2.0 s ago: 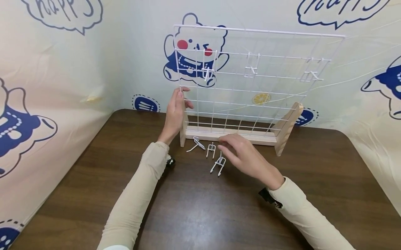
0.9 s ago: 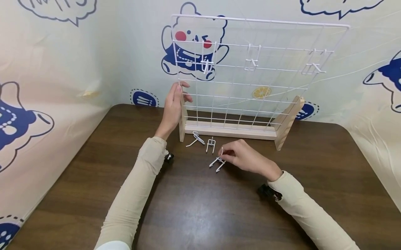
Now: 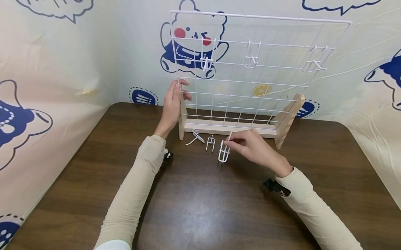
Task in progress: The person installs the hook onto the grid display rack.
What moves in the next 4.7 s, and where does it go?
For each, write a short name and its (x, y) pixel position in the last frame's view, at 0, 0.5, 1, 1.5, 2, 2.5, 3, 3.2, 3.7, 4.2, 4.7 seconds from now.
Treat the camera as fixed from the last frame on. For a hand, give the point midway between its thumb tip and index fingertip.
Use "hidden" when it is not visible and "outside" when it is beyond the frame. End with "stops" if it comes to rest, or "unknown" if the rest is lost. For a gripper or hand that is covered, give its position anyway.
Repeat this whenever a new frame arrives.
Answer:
large white wire hook: (224, 150) (232, 143) (236, 137) (253, 133) (261, 124) (269, 113) (278, 94) (280, 91) (277, 94) stops
right hand: (221, 147) (227, 138) (233, 130) (247, 129) (258, 123) (267, 114) (277, 96) (278, 91) (274, 94) (272, 103) (271, 105)

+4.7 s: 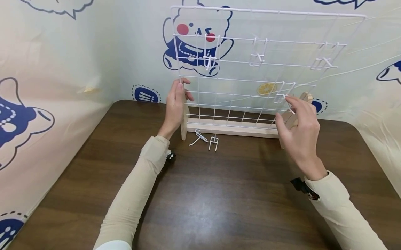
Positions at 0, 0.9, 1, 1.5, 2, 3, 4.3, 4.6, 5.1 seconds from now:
small white wire hook: (214, 142) (214, 142) (214, 142) (214, 142) (214, 142) (215, 149) (222, 141) (222, 138) (224, 134)
right hand: (277, 105) (250, 120) (245, 121) (225, 125) (213, 127) (208, 144) (217, 139) (217, 135) (217, 128)

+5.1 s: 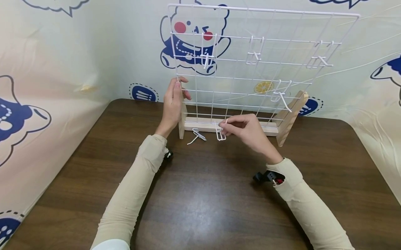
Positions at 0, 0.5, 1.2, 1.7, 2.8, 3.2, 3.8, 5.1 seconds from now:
small white wire hook: (221, 132) (226, 124) (240, 105) (240, 98) (239, 102) stops
right hand: (215, 126) (221, 119) (233, 105) (233, 99) (228, 113) (227, 115) (217, 123) (185, 137)

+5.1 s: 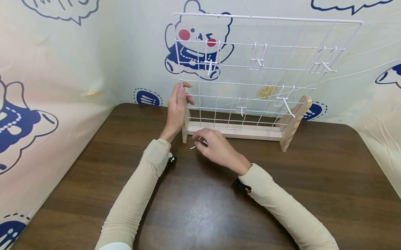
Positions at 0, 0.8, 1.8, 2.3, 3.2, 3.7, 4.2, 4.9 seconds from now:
white wire hook: (199, 142) (201, 143) (202, 144) (203, 145) (201, 144) (203, 138) (202, 126) (206, 114)
right hand: (189, 141) (195, 150) (196, 145) (194, 143) (191, 139) (191, 137) (192, 128) (195, 118)

